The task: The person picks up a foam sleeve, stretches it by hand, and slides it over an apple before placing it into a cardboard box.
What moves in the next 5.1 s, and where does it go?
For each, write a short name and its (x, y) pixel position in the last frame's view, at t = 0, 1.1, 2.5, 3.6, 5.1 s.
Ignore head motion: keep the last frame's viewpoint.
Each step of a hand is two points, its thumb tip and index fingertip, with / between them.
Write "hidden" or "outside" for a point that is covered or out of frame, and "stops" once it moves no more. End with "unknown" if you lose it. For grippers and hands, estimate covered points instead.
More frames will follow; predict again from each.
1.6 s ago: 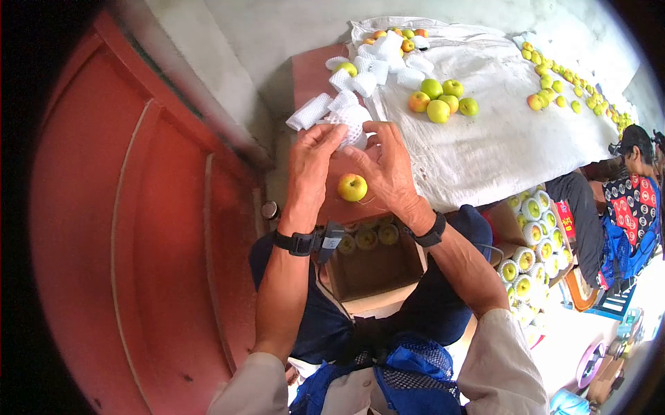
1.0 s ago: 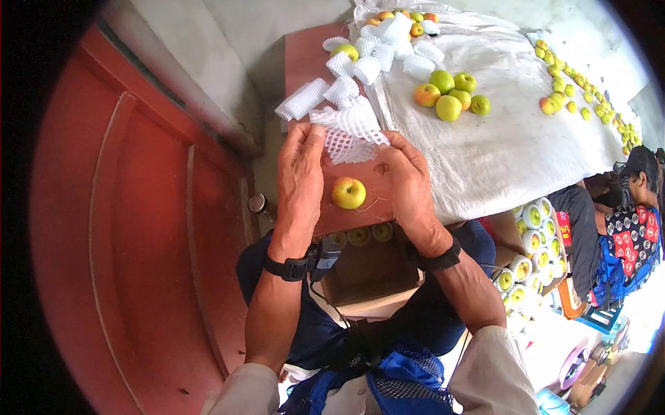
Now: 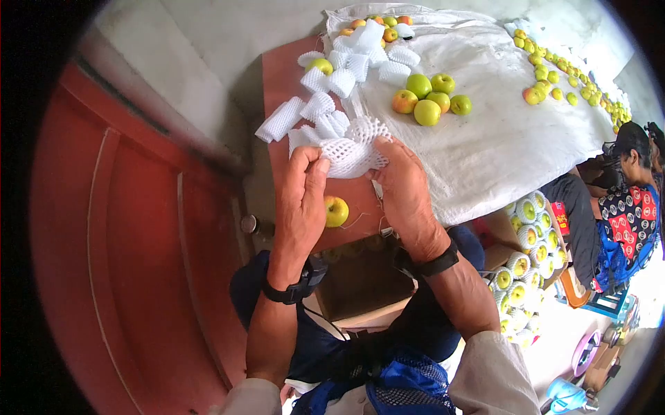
white foam net sleeve: (353, 151) (323, 176) (333, 150) (353, 175) (389, 169)
left hand: (322, 158)/(326, 157) (286, 149)/(292, 144) (331, 163)/(329, 155) (355, 184)/(362, 174) (397, 209)/(386, 210)
right hand: (382, 141)/(369, 139) (339, 178)/(338, 169) (346, 179)/(353, 161) (361, 147)/(340, 145) (392, 139)/(374, 139)

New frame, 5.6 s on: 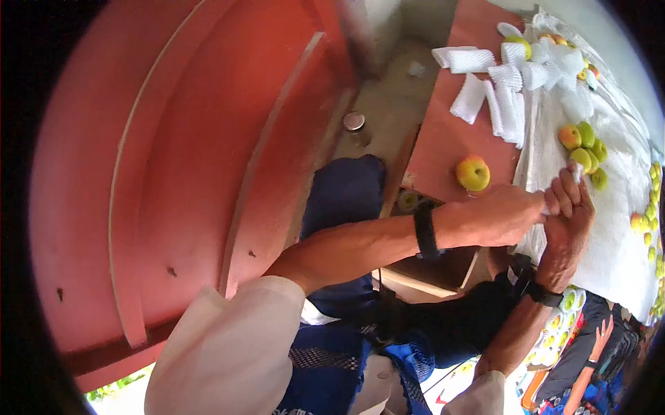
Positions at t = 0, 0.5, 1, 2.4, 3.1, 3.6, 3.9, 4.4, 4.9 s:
white foam net sleeve: (566, 187) (554, 158) (543, 171) (559, 156) (563, 164) (544, 152) (543, 154) (545, 154) (539, 157)
left hand: (527, 222)/(530, 214) (546, 193)/(537, 162) (538, 165)/(523, 166) (530, 150)/(548, 146) (531, 176)/(555, 159) (533, 151)/(534, 141) (526, 156)/(534, 147) (534, 149)/(538, 141) (532, 128)/(536, 138)
right hand: (581, 172)/(568, 160) (555, 160)/(559, 144) (560, 169)/(556, 158) (575, 168)/(555, 159) (569, 169)/(561, 158) (549, 169)/(555, 162) (554, 174)/(555, 163) (556, 173)/(552, 158) (561, 168)/(549, 168)

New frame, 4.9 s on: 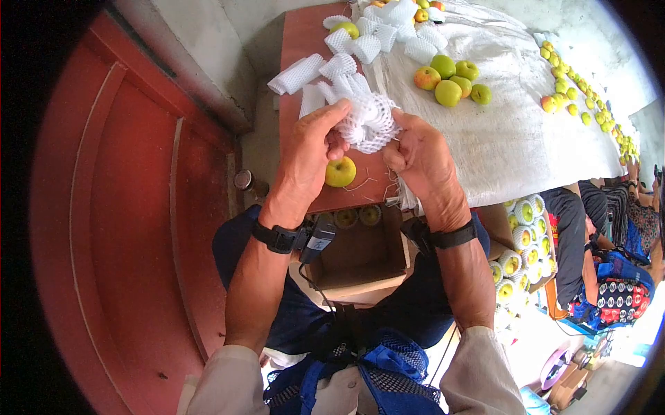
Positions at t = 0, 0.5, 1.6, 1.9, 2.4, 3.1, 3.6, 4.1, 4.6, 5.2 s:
white foam net sleeve: (368, 121) (365, 115) (358, 124) (375, 112) (371, 108) (370, 113) (387, 124) (368, 109) (341, 106) (364, 110)
left hand: (341, 104)/(355, 108) (335, 98)/(353, 105) (334, 99)/(349, 109) (325, 95)/(333, 98) (355, 109)/(355, 111) (332, 109)/(348, 107) (336, 112)/(361, 115) (328, 106)/(351, 108) (327, 110)/(333, 109) (335, 112)/(340, 105)
right hand: (399, 115)/(388, 123) (403, 106)/(386, 107) (385, 112)/(367, 109) (398, 110)/(385, 104) (380, 119)/(375, 113) (381, 119)/(361, 113) (421, 111)/(390, 96) (386, 122)/(377, 113) (387, 113)/(378, 109) (391, 119)/(382, 110)

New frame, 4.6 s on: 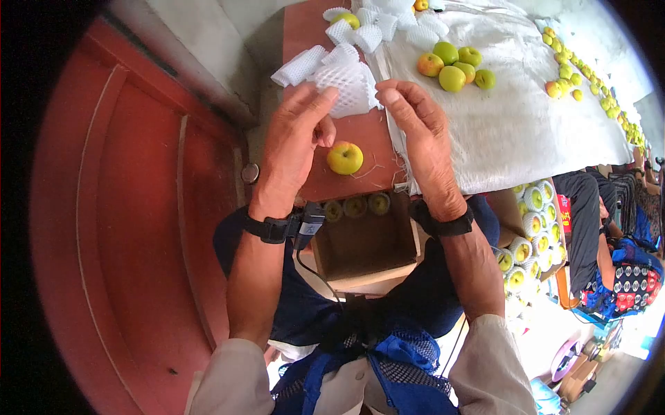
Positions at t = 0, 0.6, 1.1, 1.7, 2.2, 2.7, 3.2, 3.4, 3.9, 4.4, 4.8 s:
white foam net sleeve: (344, 89) (368, 93) (367, 116) (350, 123) (356, 138) (350, 154) (346, 153) (346, 154) (347, 149) (353, 140) (356, 133)
yellow apple with red blush: (345, 158) (345, 158) (345, 158) (345, 158) (345, 158) (345, 158) (345, 158) (345, 155) (345, 149) (351, 137) (354, 129)
left hand: (330, 93)/(336, 93) (339, 94)/(344, 89) (328, 101)/(348, 92) (312, 103)/(332, 91) (325, 114)/(349, 111) (334, 132)/(335, 138) (329, 134)/(325, 140) (326, 134)/(322, 140) (323, 130)/(324, 139) (326, 121)/(334, 126) (326, 114)/(338, 117)
right hand: (390, 94)/(381, 92) (395, 101)/(386, 92) (390, 104)/(370, 96) (376, 111)/(353, 107) (384, 101)/(354, 114) (359, 134)/(358, 142) (353, 134)/(360, 134) (354, 132)/(361, 135) (358, 123)/(360, 126) (365, 111)/(362, 115) (371, 101)/(366, 105)

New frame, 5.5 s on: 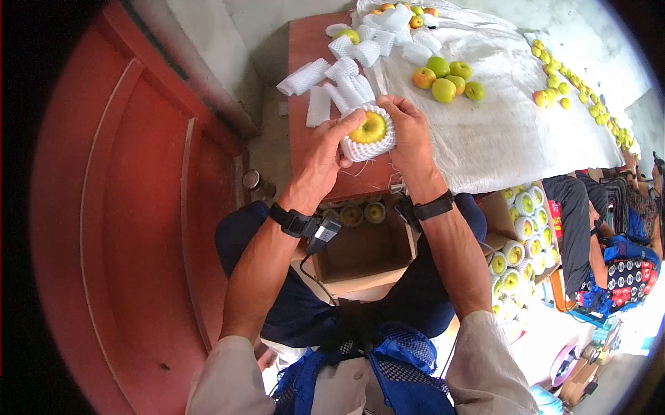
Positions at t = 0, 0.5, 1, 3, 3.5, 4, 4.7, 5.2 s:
right hand: (383, 99)/(379, 100) (403, 99)/(387, 102) (404, 101)/(383, 106) unknown

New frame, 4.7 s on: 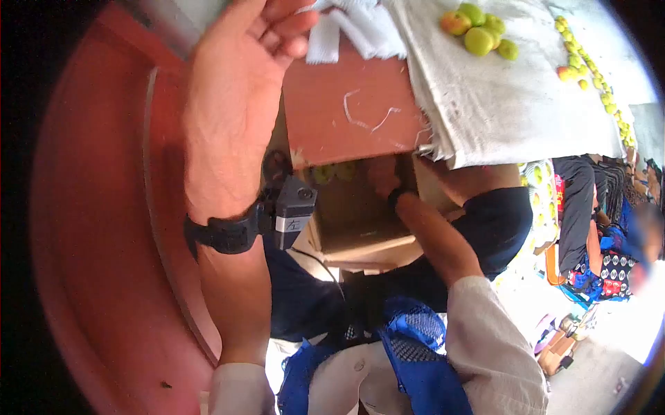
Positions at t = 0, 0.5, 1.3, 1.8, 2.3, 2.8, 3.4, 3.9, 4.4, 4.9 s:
red and yellow apple: (455, 23) (455, 23) (455, 23) (455, 23) (441, 32) (436, 39) (438, 33) stops
green apple: (471, 13) (471, 13) (471, 13) (468, 12) (462, 24) (458, 44) (464, 63) stops
yellow-orange apple: (490, 37) (490, 37) (490, 37) (490, 43) hidden hidden (493, 92) stops
yellow-green apple: (478, 40) (478, 40) (478, 40) (478, 40) (465, 55) (459, 76) (466, 92) stops
small green apple: (507, 49) (507, 49) (507, 49) (507, 49) (507, 49) (507, 49) (507, 49) (495, 50) (510, 79) (524, 88)
right hand: (368, 155)/(369, 140) (367, 206)/(368, 194) (498, 20)/(505, 15) (456, 10)/(466, 7) (451, 20)/(459, 16) (448, 37)/(459, 36) (486, 50)/(497, 39) (495, 49)/(496, 39) (514, 71)/(512, 70) (535, 88)/(528, 83)

